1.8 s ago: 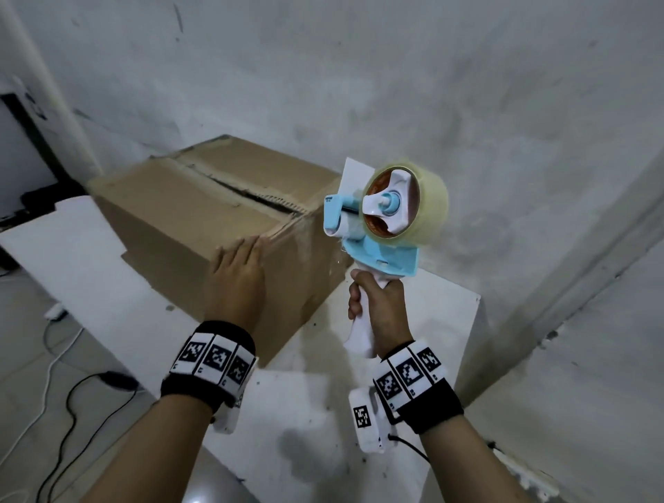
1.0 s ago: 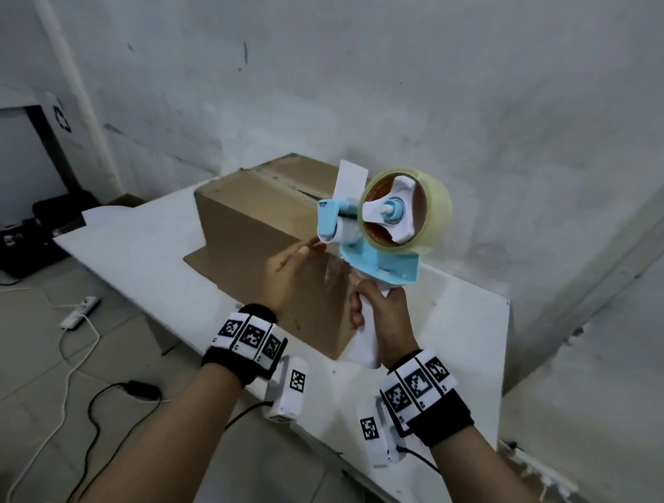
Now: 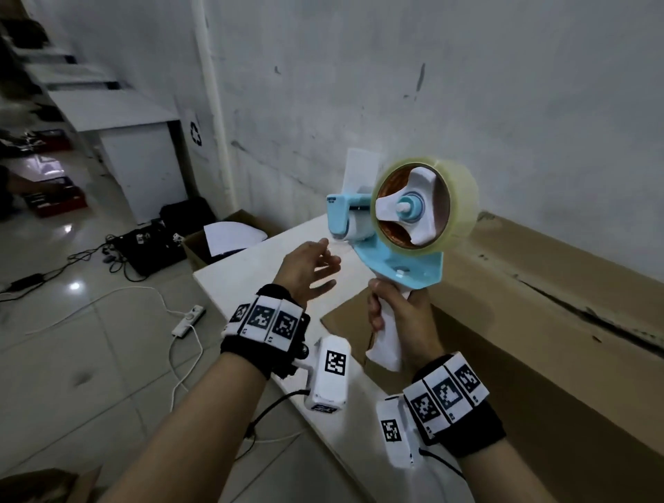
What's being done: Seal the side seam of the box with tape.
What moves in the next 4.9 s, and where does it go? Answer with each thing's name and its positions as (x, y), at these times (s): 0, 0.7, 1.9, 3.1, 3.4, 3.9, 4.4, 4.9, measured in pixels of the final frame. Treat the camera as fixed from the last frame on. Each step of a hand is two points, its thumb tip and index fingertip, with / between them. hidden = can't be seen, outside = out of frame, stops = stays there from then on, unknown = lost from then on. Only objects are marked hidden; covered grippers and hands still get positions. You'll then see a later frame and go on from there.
blue and white tape dispenser: (399, 241) (417, 190) (461, 209) (457, 209) (456, 206) (458, 213) (459, 213) (457, 205)
left hand: (327, 238)/(329, 253) (391, 196)/(397, 203) (503, 211)/(497, 215) (496, 217)/(496, 223) (465, 233)/(470, 233) (480, 216)/(497, 216) (496, 199)/(510, 214) (493, 224)/(508, 219)
right hand: (372, 282)/(379, 284) (383, 226)/(374, 225) (417, 233)/(408, 236) (423, 236)/(409, 226) (420, 235)/(403, 221) (425, 236)/(413, 232) (426, 234)/(418, 232) (424, 231)/(411, 226)

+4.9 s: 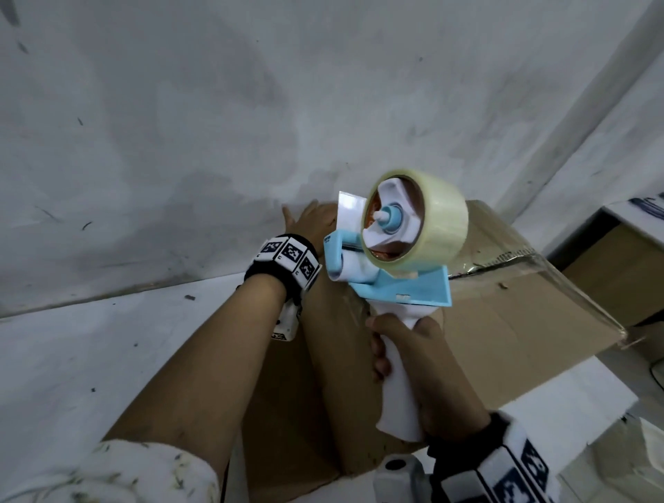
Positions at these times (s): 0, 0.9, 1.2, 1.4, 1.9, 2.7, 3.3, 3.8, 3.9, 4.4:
blue and white tape dispenser: (396, 264) (476, 370) (512, 383) (601, 462) outside outside outside outside outside outside
left hand: (349, 226)/(341, 207) (409, 292)/(390, 255) (389, 285)/(386, 262) (397, 288)/(398, 266) (465, 367)/(437, 322) (447, 383)/(409, 322) (439, 376)/(401, 320) (463, 421)/(458, 361) (466, 426)/(462, 365) (469, 433)/(457, 365)
right hand: (371, 321)/(381, 343) (439, 426)/(468, 466) (450, 431)/(474, 479) outside outside outside outside outside outside outside

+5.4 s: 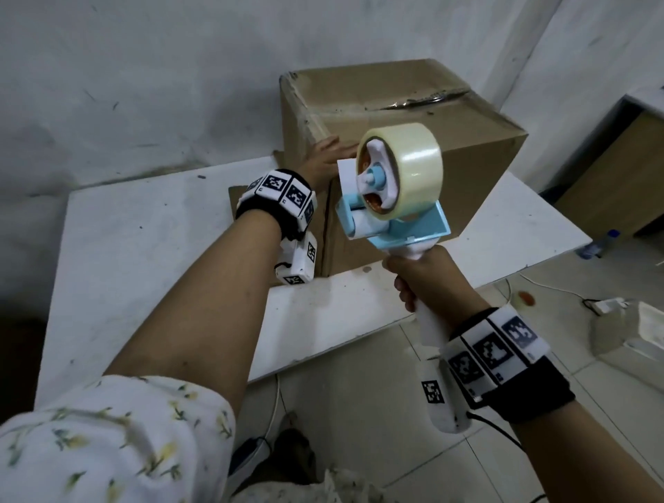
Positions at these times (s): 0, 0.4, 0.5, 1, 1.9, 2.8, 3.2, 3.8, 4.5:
blue and white tape dispenser: (396, 207) (413, 324) (439, 269) (405, 93) (350, 115) (355, 118) (354, 118) (361, 95) (367, 85)
left hand: (369, 157)/(349, 163) (353, 161)/(353, 144) (361, 168)/(359, 141) (347, 186)/(335, 166) (333, 181)/(332, 176) (335, 175)/(325, 161) (337, 186)/(337, 154) (334, 151)/(311, 123) (317, 112)/(323, 109)
right hand: (389, 257)/(394, 261) (409, 326)/(413, 336) (433, 320)/(438, 326) (386, 149)/(394, 153) (353, 159)/(369, 145) (363, 167)/(365, 149) (364, 167)/(369, 145) (339, 126)/(356, 130) (338, 123)/(348, 126)

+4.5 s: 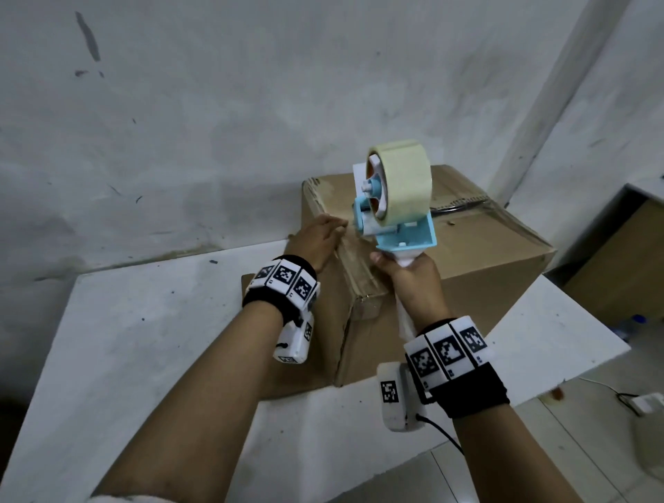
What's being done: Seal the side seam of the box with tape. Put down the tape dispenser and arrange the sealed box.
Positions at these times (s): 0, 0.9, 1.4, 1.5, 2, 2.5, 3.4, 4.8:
blue and white tape dispenser: (394, 213) (367, 132) (345, 126) (344, 124) (329, 122) (233, 175) (168, 361) (171, 372)
left hand: (339, 226)/(344, 219) (318, 206)/(318, 193) (308, 190)/(311, 187) (306, 191)/(310, 189) (325, 192)/(323, 188) (208, 197)/(227, 195) (167, 401)/(164, 394) (374, 283)/(366, 260)
right hand: (364, 250)/(372, 247) (346, 169)/(344, 171) (336, 158)/(337, 157) (334, 157)/(336, 156) (319, 156)/(320, 159) (226, 195)/(236, 191) (188, 408)/(199, 380) (477, 279)/(465, 255)

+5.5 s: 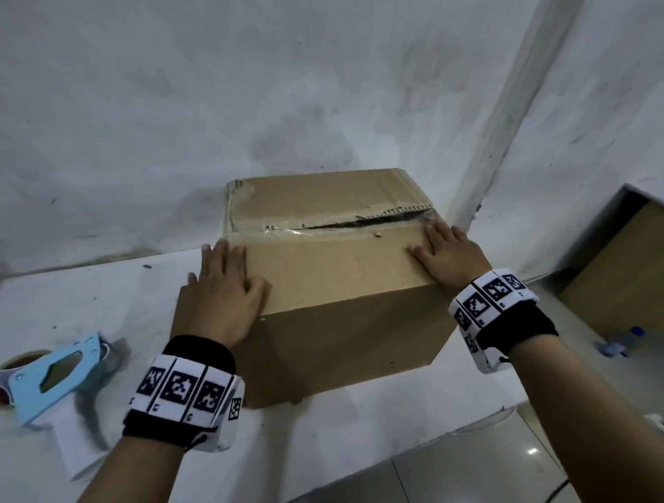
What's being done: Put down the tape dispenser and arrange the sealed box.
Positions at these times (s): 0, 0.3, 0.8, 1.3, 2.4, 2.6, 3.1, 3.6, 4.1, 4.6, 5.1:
brown cardboard box: (332, 280) (332, 280) (332, 280) (332, 280) (318, 273) (313, 273) (326, 262) (324, 233) (328, 229) (321, 216) (317, 216)
left hand: (255, 273)/(240, 248) (328, 268)/(298, 239) (472, 281)/(442, 232) (456, 317)/(418, 254) (282, 313)/(197, 309) (276, 339)/(207, 346) (287, 327)/(227, 319) (292, 324)/(229, 302) (277, 263)/(218, 256) (271, 270)/(222, 281) (245, 248)/(227, 213)
right hand: (410, 244)/(424, 223) (415, 239)/(433, 218) (425, 235)/(409, 216) (419, 235)/(400, 217) (441, 308)/(439, 284) (426, 323)/(431, 301) (447, 278)/(450, 269) (443, 230)/(449, 236) (436, 266)/(450, 215) (424, 232)/(434, 201) (407, 206)/(415, 180)

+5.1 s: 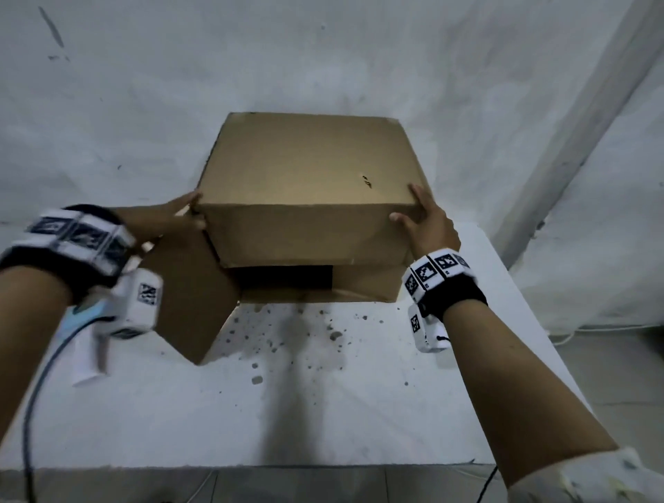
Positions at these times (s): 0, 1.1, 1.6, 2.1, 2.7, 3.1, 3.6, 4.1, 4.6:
brown cardboard box: (311, 207) (292, 232) (288, 234) (297, 241) (314, 257) (297, 240) (287, 240) (283, 252) (300, 245)
left hand: (204, 226)/(201, 191) (160, 275)/(157, 228) (292, 273)/(271, 211) (307, 261)/(271, 211) (343, 264)/(357, 246) (303, 232)/(303, 180) (264, 150)/(270, 133) (262, 123)/(263, 117) (265, 127)/(266, 121)
right hand: (393, 210)/(413, 181) (394, 237)/(395, 202) (385, 260)/(390, 199) (388, 317)/(402, 246) (477, 231)/(467, 211) (365, 229)/(384, 178) (326, 291)/(326, 255) (362, 261)/(350, 222) (445, 220)/(468, 199)

